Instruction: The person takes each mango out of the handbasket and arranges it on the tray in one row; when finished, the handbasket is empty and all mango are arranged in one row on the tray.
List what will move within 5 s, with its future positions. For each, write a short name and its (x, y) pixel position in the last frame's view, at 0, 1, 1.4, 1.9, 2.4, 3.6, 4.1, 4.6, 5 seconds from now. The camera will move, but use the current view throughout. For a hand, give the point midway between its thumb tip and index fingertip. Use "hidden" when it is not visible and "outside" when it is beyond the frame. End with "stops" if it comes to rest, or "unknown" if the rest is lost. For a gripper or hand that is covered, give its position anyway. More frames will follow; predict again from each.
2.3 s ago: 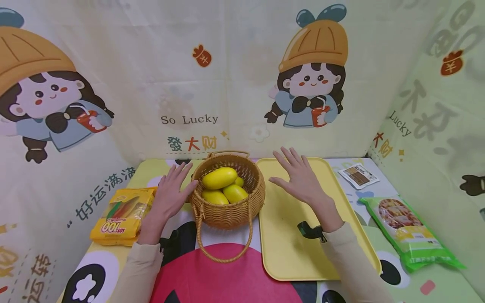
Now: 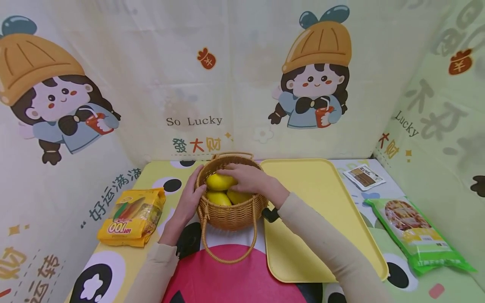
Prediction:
yellow mango: (221, 181) (224, 179) (225, 172) (240, 158) (258, 153) (276, 170) (273, 172) stops
right hand: (222, 181) (224, 178) (227, 172) (242, 159) (261, 156) (281, 171) (277, 172) (274, 174) (273, 174)

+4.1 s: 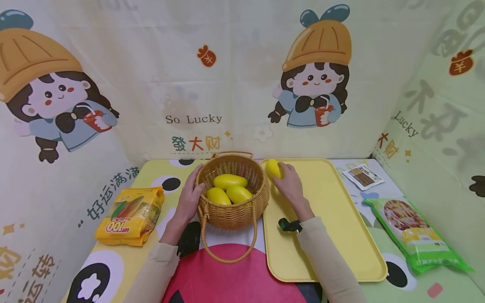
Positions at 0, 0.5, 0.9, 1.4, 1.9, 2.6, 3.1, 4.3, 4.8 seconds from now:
right hand: (277, 170) (274, 172) (273, 172) (274, 168) (271, 162) (256, 161) (240, 174) (229, 190) (230, 192)

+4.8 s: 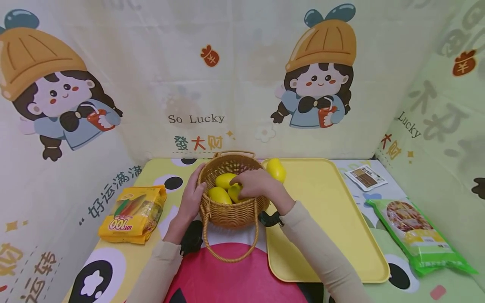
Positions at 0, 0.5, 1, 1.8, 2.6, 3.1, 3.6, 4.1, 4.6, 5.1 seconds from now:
yellow mango: (236, 194) (234, 195) (234, 195) (234, 196) (231, 189) (231, 182) (234, 172) (256, 155) (278, 156) (293, 165)
right hand: (233, 192) (234, 194) (233, 196) (235, 199) (227, 188) (227, 178) (230, 165) (256, 149) (280, 149) (294, 159)

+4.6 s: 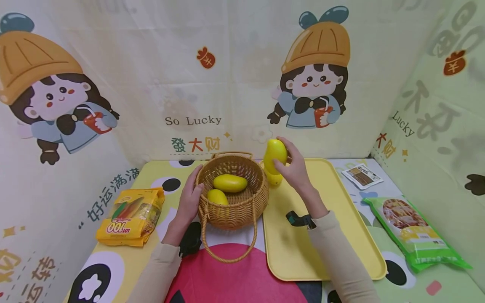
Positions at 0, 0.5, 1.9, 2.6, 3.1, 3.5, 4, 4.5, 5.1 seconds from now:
yellow mango: (275, 157) (290, 165) (289, 169) stops
right hand: (276, 149) (291, 159) (294, 167) (293, 162) (274, 157) (250, 162) (232, 167) (225, 175) (227, 184)

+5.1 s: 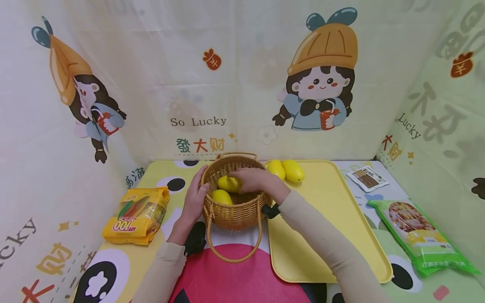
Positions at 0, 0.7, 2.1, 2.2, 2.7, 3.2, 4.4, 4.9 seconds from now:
yellow mango: (231, 183) (231, 185) (235, 192) (234, 190) (230, 178) (234, 163) (283, 150) (302, 154)
right hand: (232, 185) (233, 188) (230, 191) (229, 190) (227, 177) (232, 164) (283, 150) (304, 154)

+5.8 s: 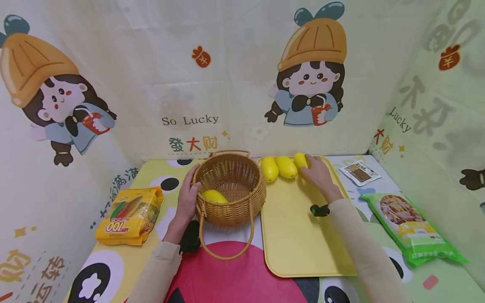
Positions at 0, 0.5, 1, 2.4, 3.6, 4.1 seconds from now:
right hand: (305, 161) (303, 158) (265, 152) (210, 197) (215, 200) (216, 201)

